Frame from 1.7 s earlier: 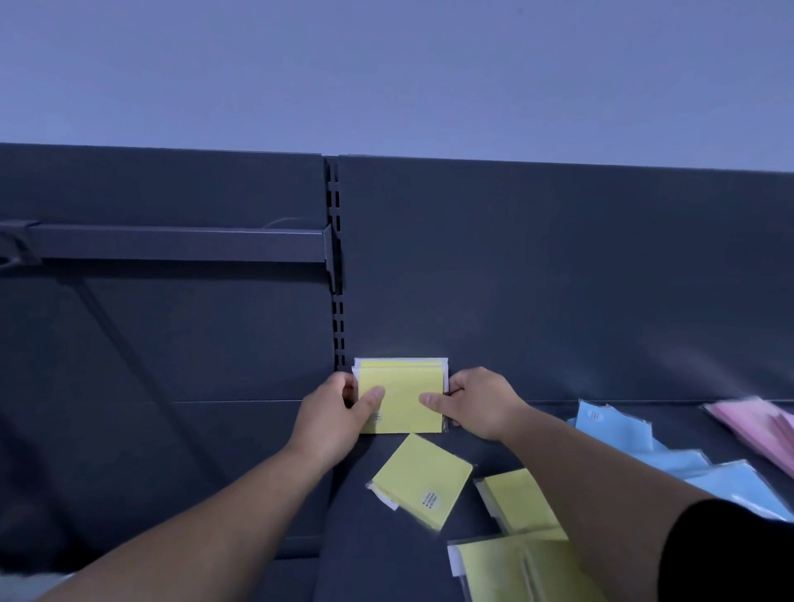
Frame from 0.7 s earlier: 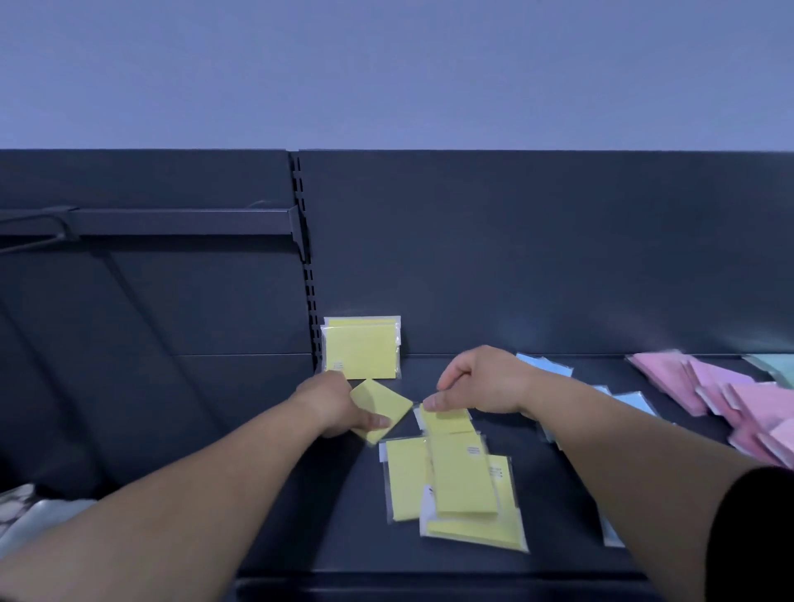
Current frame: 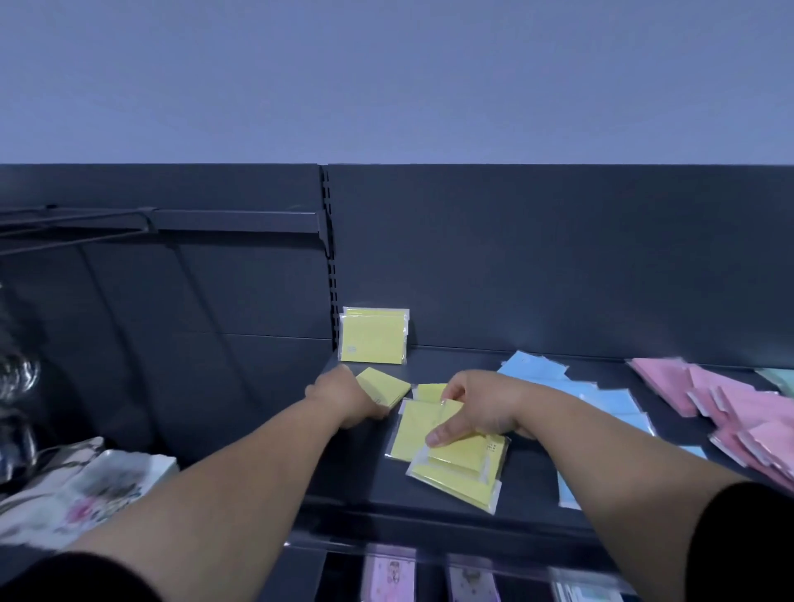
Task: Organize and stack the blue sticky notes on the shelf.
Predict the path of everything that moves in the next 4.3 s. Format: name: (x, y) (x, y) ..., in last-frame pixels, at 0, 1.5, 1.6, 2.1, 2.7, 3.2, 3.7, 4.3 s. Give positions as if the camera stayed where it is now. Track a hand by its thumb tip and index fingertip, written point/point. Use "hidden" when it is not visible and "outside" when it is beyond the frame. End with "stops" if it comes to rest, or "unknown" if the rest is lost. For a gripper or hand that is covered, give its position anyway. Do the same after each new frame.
square yellow sticky note pack: (381, 389) (374, 370) (367, 365) (355, 342) (376, 347) (371, 346) (372, 344) (375, 333)
narrow yellow sticky note pack: (462, 441) (464, 395) stops
yellow sticky note pack: (413, 431) (407, 354) (408, 361) (399, 347) (407, 344) (403, 342) (403, 337) hidden
left hand: (390, 410)/(350, 384) (358, 357)/(362, 352) (352, 349)/(356, 342) (338, 331)/(341, 322) (362, 337)/(352, 302) (359, 343)/(346, 306) (357, 337)/(345, 310) (406, 359)/(405, 346)
right hand: (423, 445)/(440, 402) (404, 353)/(392, 340) (401, 348)/(394, 343) (388, 337)/(390, 329) (388, 346)/(404, 319) (386, 343)/(400, 323) (389, 334)/(406, 316) (434, 357)/(456, 347)

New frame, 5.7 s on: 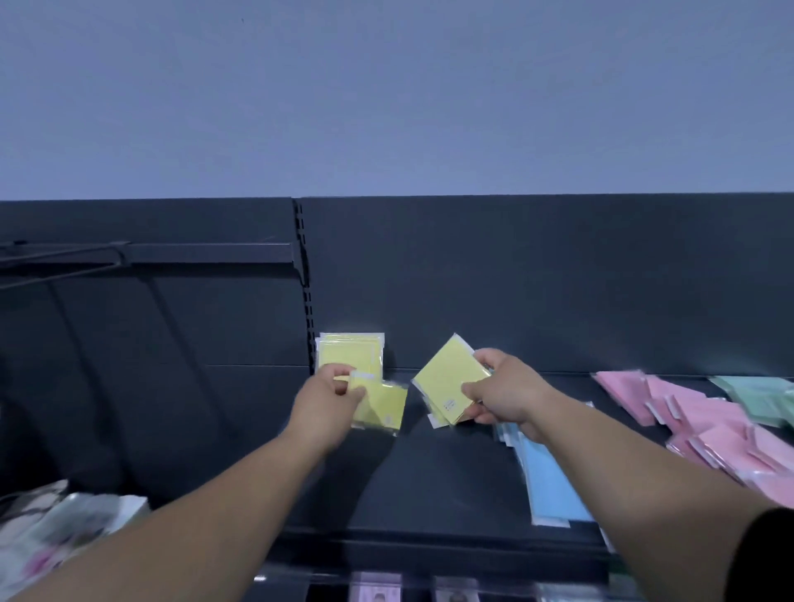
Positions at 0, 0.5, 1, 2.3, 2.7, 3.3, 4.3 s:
small yellow sticky note pack: (378, 403) (382, 401) (351, 395) (338, 403) (342, 385) (338, 369) (345, 371)
narrow yellow sticky note pack: (437, 415) (440, 408) (444, 402) (344, 384) (341, 385) (335, 390) (324, 387)
square yellow sticky note pack: (452, 377) (409, 375) (379, 393) (359, 366) (357, 372) (339, 357) (345, 360)
left hand: (361, 381)/(356, 366) (377, 358)/(371, 349) (363, 372)/(351, 348) (347, 374)/(333, 341) (347, 391)/(322, 345) (337, 398)/(316, 359) (328, 388)/(312, 361)
right hand: (466, 388)/(460, 360) (407, 391)/(400, 388) (444, 410)/(439, 368) (339, 399)/(376, 370) (338, 414)/(365, 374) (332, 407)/(350, 383) (339, 399)/(351, 368)

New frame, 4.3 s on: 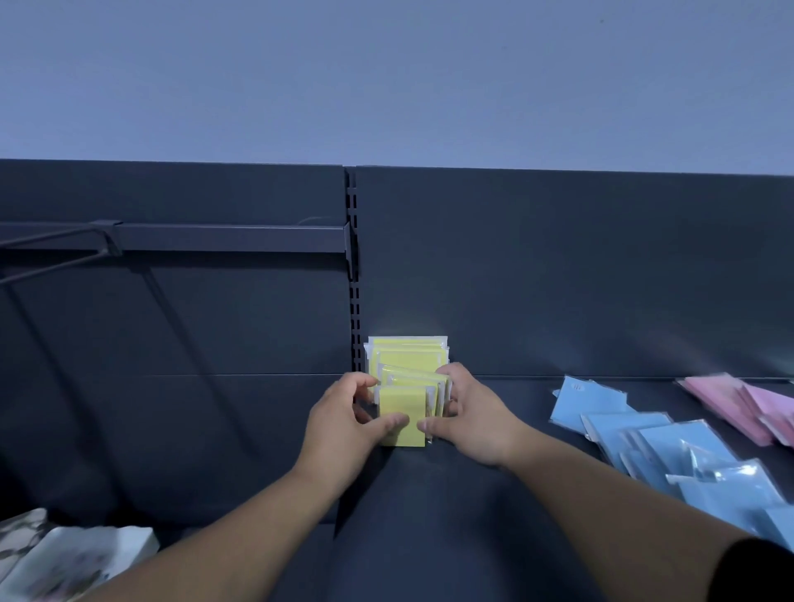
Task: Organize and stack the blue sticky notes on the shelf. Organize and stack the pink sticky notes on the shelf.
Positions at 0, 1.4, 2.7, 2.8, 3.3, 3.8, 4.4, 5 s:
small yellow sticky note pack: (422, 392) (412, 372) hidden hidden hidden hidden hidden hidden
narrow yellow sticky note pack: (403, 416) (410, 387) (416, 395) stops
square yellow sticky note pack: (428, 381) (414, 362) hidden hidden hidden hidden hidden hidden
wide blue sticky note pack: hidden hidden (776, 459) (778, 450) (762, 380) (724, 364) (706, 366) (714, 372)
wide blue sticky note pack: hidden hidden (629, 435) (623, 423) (619, 362) (623, 344) hidden hidden
rectangular blue sticky note pack: hidden hidden outside outside outside (673, 411) (605, 398) (591, 451)
wide blue sticky note pack: hidden hidden outside outside outside outside outside (788, 410)
left hand: (406, 415)/(379, 379) (411, 398)/(375, 357) (614, 419)/(588, 417) (608, 419)/(600, 420) (604, 367)/(608, 361) (605, 388)/(563, 373) (532, 388)/(546, 395) (645, 423)/(575, 378)
right hand: (416, 427)/(426, 387) (408, 415)/(455, 349) (697, 452)/(665, 415) (699, 437)/(673, 402) (714, 357)/(697, 354) (685, 348)/(683, 327) (681, 354)/(676, 344) (682, 357)/(680, 346)

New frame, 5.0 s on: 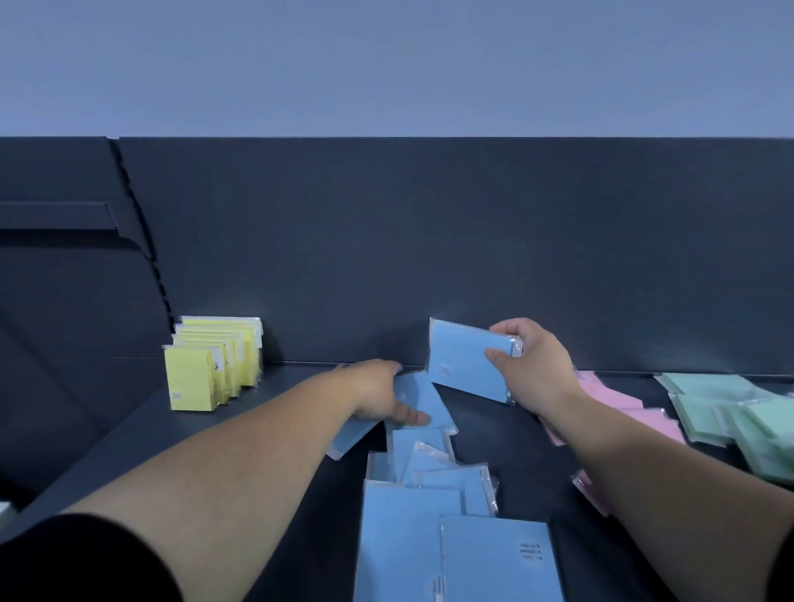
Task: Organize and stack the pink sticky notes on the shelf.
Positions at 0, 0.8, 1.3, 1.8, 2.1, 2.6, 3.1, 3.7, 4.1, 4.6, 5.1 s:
wide blue sticky note pack: (473, 360) (506, 355) (463, 373) (424, 361) (407, 366) (390, 349) (412, 334) stops
rectangular blue sticky note pack: (351, 434) (351, 434) (351, 434) (351, 434) (351, 434) (351, 434) (332, 448) (364, 406) (403, 373) (416, 355) (410, 364)
wide blue sticky note pack: (423, 401) (433, 342) (377, 323) (388, 333) (408, 336) (400, 323) (404, 325) hidden hidden hidden hidden
left hand: (433, 416)/(399, 367) (406, 328)/(408, 316) (346, 302)/(346, 295) (396, 353)/(380, 337) (391, 359)/(365, 321) (372, 348)/(362, 342) (370, 400)/(336, 374) (363, 366)/(361, 361) (379, 356)/(378, 347) (389, 341)/(370, 279) (378, 386)/(372, 332)
right hand: (492, 345)/(491, 333) (520, 332)/(525, 321) (474, 350)/(471, 341) (444, 347)/(456, 332) (442, 370)/(440, 341) (433, 357)/(445, 357) (441, 366)/(453, 352) (406, 384)/(408, 360) (435, 366)/(437, 363) (439, 362)/(425, 358) (443, 376)/(446, 336)

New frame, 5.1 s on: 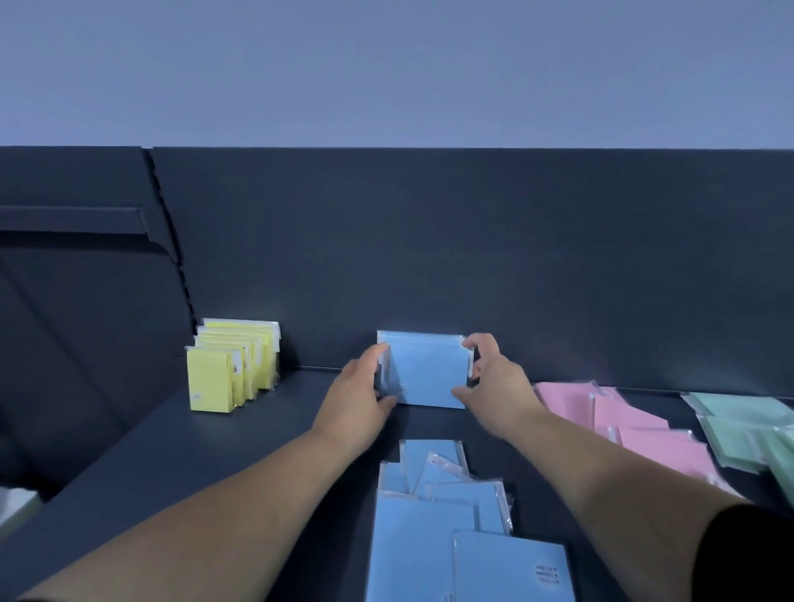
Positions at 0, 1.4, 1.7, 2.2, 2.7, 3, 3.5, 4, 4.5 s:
large blue sticky note pack: (413, 547) (436, 441) (443, 427) (447, 397) (424, 352) (423, 349) (423, 349) hidden hidden
square blue sticky note pack: (512, 568) (522, 426) (492, 403) (479, 392) (432, 381) (429, 387) (414, 386) (457, 415) (457, 415)
medium blue sticky note pack: (474, 501) (474, 501) (474, 501) (474, 501) (474, 501) (474, 501) (474, 501) (485, 563) (504, 431)
small blue sticky note pack: (442, 469) (442, 469) (442, 469) (442, 469) (442, 469) (442, 469) (442, 469) (442, 469) (515, 461)
pair of small blue sticky note packs: (413, 458) (413, 458) (413, 458) (413, 458) (413, 458) (413, 458) (413, 458) (407, 479) (425, 495)
left hand: (392, 394)/(388, 340) (428, 394)/(428, 399) (430, 360)/(439, 375) (455, 368)/(445, 339) (405, 370)/(392, 338) (403, 388)/(368, 347) (404, 393)/(370, 350) (441, 461)/(404, 454) (423, 469)/(410, 458)
right hand: (459, 386)/(463, 346) (521, 414)/(503, 396) (483, 393)/(490, 402) (458, 390)/(464, 368) (452, 392)/(456, 392) (449, 400)/(472, 363) (432, 395)/(469, 364) (458, 547)/(480, 505) (499, 413)/(507, 419)

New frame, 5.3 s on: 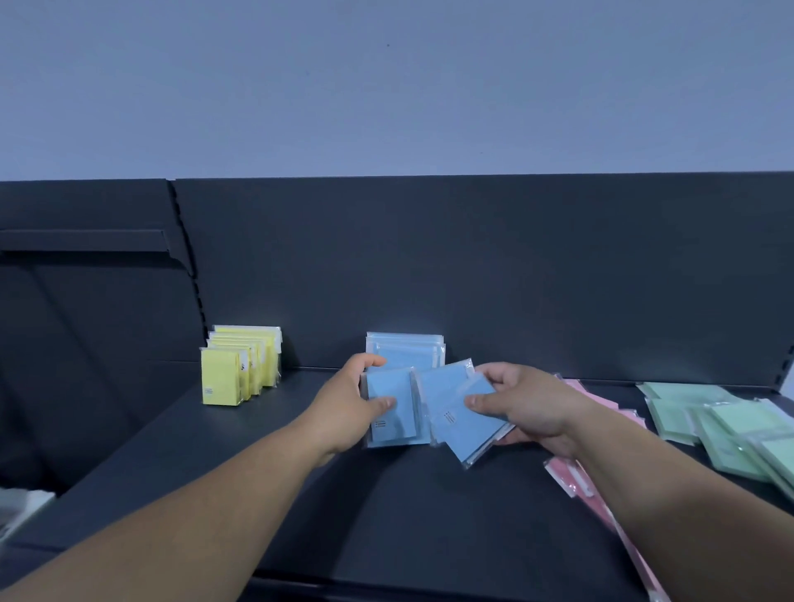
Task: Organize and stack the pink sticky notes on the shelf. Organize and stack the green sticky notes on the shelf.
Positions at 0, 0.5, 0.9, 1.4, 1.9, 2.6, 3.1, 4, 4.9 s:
medium blue sticky note pack: (465, 413) (457, 433) (451, 418) (442, 410) (433, 414) (419, 405) (405, 384) (400, 391) (399, 389)
small blue sticky note pack: (440, 391) (420, 409) (412, 404) (408, 423) (407, 406) hidden hidden hidden hidden
pair of small blue sticky note packs: (395, 407) (394, 430) (389, 425) (389, 422) (394, 421) (386, 389) (384, 366) (406, 365) (401, 366)
left hand: (393, 398)/(387, 361) (393, 379)/(406, 366) (394, 378)/(400, 362) (392, 377)/(397, 360) (400, 377)/(402, 359) (414, 411)/(367, 358) (402, 401)/(368, 344) (403, 412)/(373, 367) (425, 417)/(378, 357)
right hand: (464, 403)/(455, 389) (445, 422)/(438, 395) (448, 398)/(462, 407) (449, 410)/(458, 402) (433, 399)/(440, 386) (427, 432)/(438, 381) (413, 407)/(425, 353) (404, 409)/(433, 347) (411, 408)/(454, 351)

